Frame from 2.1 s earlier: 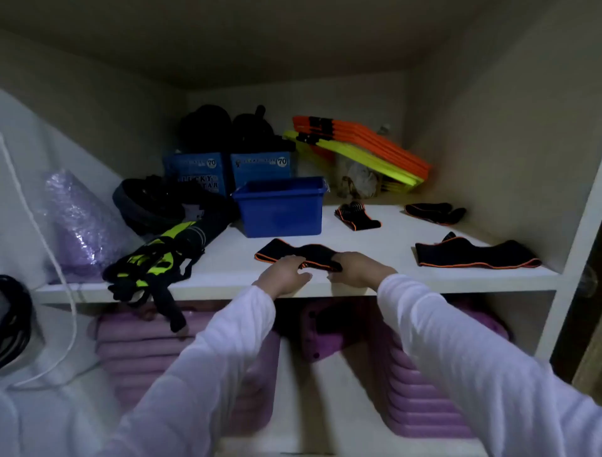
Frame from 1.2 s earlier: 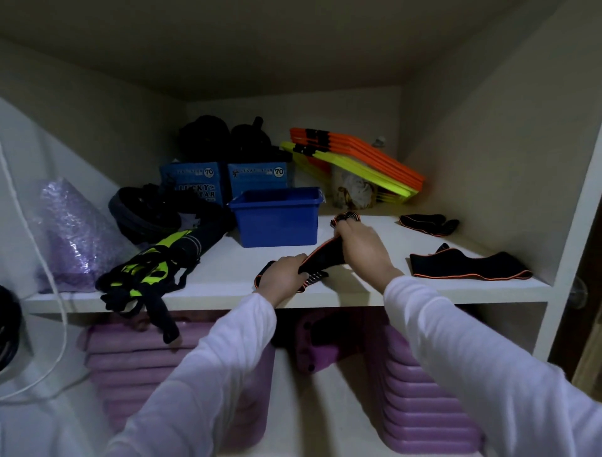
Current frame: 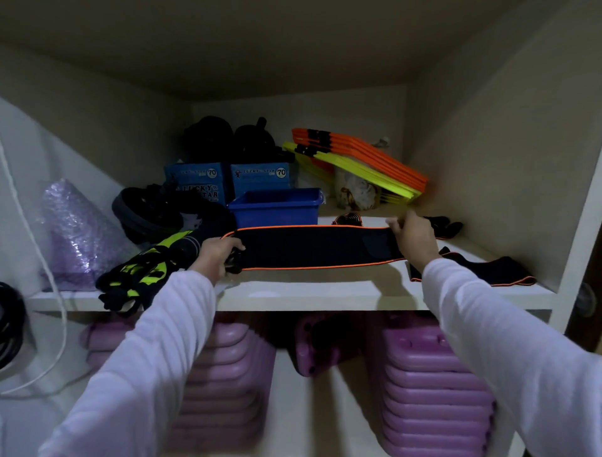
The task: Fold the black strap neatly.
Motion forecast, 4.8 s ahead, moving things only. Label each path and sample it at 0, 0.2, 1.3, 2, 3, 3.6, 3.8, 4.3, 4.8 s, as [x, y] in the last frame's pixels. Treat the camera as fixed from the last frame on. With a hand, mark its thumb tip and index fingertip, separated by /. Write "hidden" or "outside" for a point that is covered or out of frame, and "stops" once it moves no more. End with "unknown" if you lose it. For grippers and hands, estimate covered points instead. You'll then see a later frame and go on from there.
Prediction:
black strap with orange edges: [315, 247] [307, 255] [285, 264] [289, 264] [295, 268] stops
black strap with orange edges: [482, 271] [482, 271] [476, 268] [448, 266] [449, 217] [360, 207] [334, 222] [298, 250] [302, 265]
left hand: [242, 253]/[236, 248] [239, 254]/[233, 252] [343, 265]/[344, 263] [361, 262]/[358, 259] [426, 227]/[426, 226] [298, 218]/[299, 215] [263, 227]/[266, 224] [226, 228]/[228, 229] [229, 243]/[230, 243]
right hand: [389, 220]/[399, 232] [369, 238]/[382, 251] [408, 252]/[427, 248] [432, 234]/[433, 241] [507, 150]/[514, 150] [443, 175]/[447, 172] [415, 198]/[419, 195] [372, 246]/[380, 251] [377, 253]/[385, 260]

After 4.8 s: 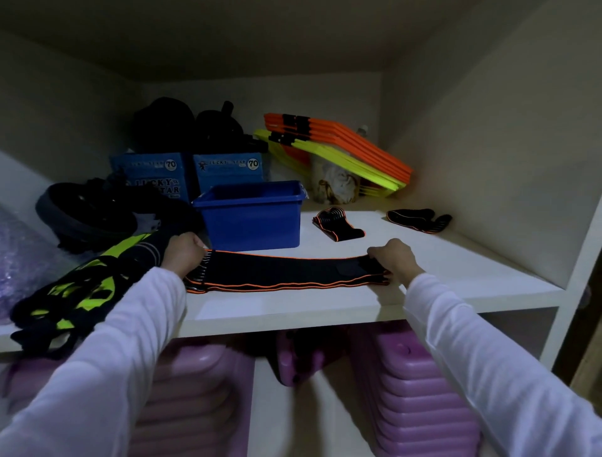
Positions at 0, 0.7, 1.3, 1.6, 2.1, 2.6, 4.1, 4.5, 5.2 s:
black strap with orange edges: [287, 287] [287, 287] [295, 284] [296, 282] [321, 274] [376, 268] [410, 235] [392, 249] [383, 240]
black strap with orange edges: [287, 270] [285, 276] [298, 276] [298, 275] [319, 271] [370, 268] [403, 242] [392, 248] [386, 248]
left hand: [196, 249]/[198, 248] [235, 252]/[228, 237] [296, 288]/[298, 272] [299, 287]/[296, 274] [334, 281]/[327, 273] [388, 276]/[385, 266] [396, 258]/[406, 257] [380, 268]/[392, 266] [384, 305]/[390, 276]
right hand: [372, 253]/[382, 261] [353, 246]/[357, 240] [331, 292]/[333, 282] [329, 289]/[333, 275] [365, 273]/[370, 266] [428, 274]/[429, 273] [388, 264]/[408, 269] [381, 266]/[402, 274] [386, 296]/[381, 272]

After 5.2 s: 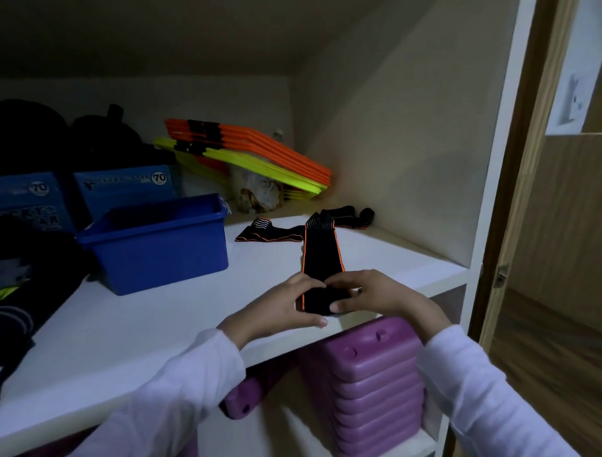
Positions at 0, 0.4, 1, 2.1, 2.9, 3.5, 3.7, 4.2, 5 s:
left hand: [329, 320]/[330, 287] [322, 315]/[322, 296] [310, 278]/[309, 287] [311, 278]/[306, 273] [324, 302]/[324, 272] [318, 283]/[319, 280] [320, 273]/[304, 282] [310, 270]/[302, 278] [311, 270]/[322, 261]
right hand: [329, 311]/[321, 285] [340, 312]/[326, 291] [341, 278]/[339, 279] [345, 277]/[353, 276] [333, 302]/[331, 272] [340, 281]/[338, 280] [341, 273]/[352, 282] [344, 270]/[362, 282] [338, 269]/[335, 261]

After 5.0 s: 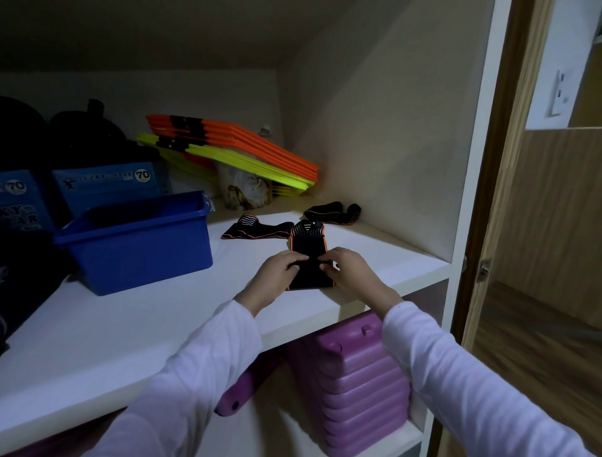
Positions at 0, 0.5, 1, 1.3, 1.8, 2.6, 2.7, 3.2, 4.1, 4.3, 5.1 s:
left hand: [294, 266]/[306, 258] [296, 285]/[303, 253] [296, 285]/[304, 268] [294, 266]/[298, 265] [289, 258]/[285, 278] [286, 260]/[286, 247] [284, 261]/[293, 243] [285, 261]/[297, 251] [294, 279]/[295, 259] [292, 266]/[291, 266] [285, 255]/[277, 272]
right hand: [321, 265]/[319, 257] [320, 284]/[314, 258] [317, 282]/[315, 267] [317, 268]/[320, 268] [320, 264]/[325, 273] [318, 261]/[327, 247] [319, 260]/[322, 237] [311, 266]/[313, 254] [314, 277]/[312, 257] [315, 264]/[323, 267] [313, 263]/[327, 272]

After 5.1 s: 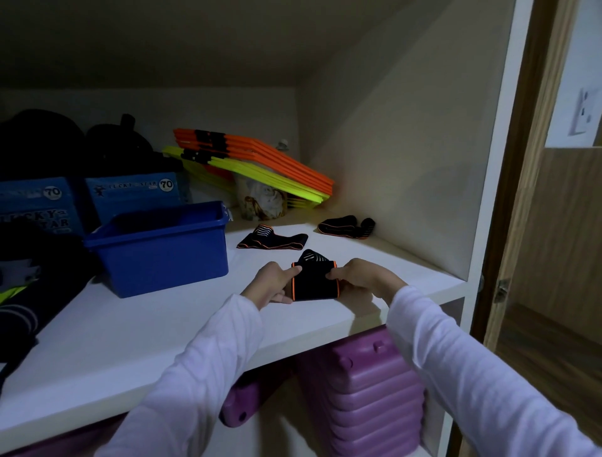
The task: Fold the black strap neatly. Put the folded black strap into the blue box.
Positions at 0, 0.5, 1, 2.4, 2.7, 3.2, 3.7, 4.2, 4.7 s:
black strap with orange edges: [315, 281] [315, 280] [286, 280] [139, 202] [142, 219] hidden hidden hidden hidden
black strap with orange edges: [315, 279] [315, 278] [286, 279] [139, 200] [142, 218] hidden hidden hidden hidden
left hand: [299, 266]/[291, 283] [309, 275]/[309, 279] [280, 278]/[276, 268] [117, 178]/[120, 189] [84, 216]/[85, 221] [109, 230]/[92, 233] [111, 234]/[97, 235] [111, 234]/[93, 234] [239, 244]/[246, 235]
right hand: [326, 275]/[340, 285] [324, 281]/[325, 283] [300, 285]/[286, 276] [151, 193]/[151, 195] [147, 211]/[152, 211] [152, 244]/[154, 250] [162, 240]/[166, 243] [167, 234]/[176, 236] [259, 184]/[260, 194]

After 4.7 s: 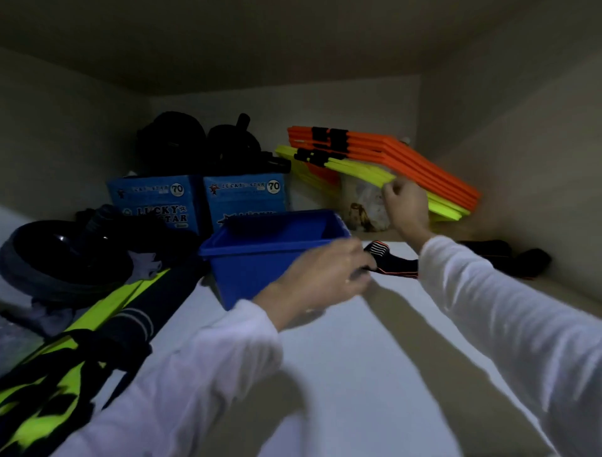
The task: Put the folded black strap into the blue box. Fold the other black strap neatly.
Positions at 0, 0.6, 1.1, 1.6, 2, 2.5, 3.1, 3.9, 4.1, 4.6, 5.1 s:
black strap with orange edges: [392, 261] [394, 264] [409, 277] [418, 312] [416, 313] [434, 321] [410, 330] [407, 326] [396, 327] [334, 334] [327, 334]
left hand: [371, 277]/[376, 264] [394, 340]/[384, 317] [391, 337]/[383, 318] [399, 315]/[391, 285] [413, 319]/[403, 278] [375, 328]/[370, 317] [332, 348]/[334, 330] [354, 336]/[358, 332] [344, 342]/[340, 347] [272, 338]/[264, 348] [274, 326]/[258, 335]
right hand: [389, 194]/[387, 207] [404, 281]/[406, 283] [427, 284]/[424, 282] [455, 310]/[453, 315] [433, 306]/[431, 294] [531, 302]/[527, 300] [493, 316]/[509, 311] [484, 306]/[477, 295] [471, 315]/[467, 303] [415, 325]/[423, 309] [410, 299]/[423, 305]

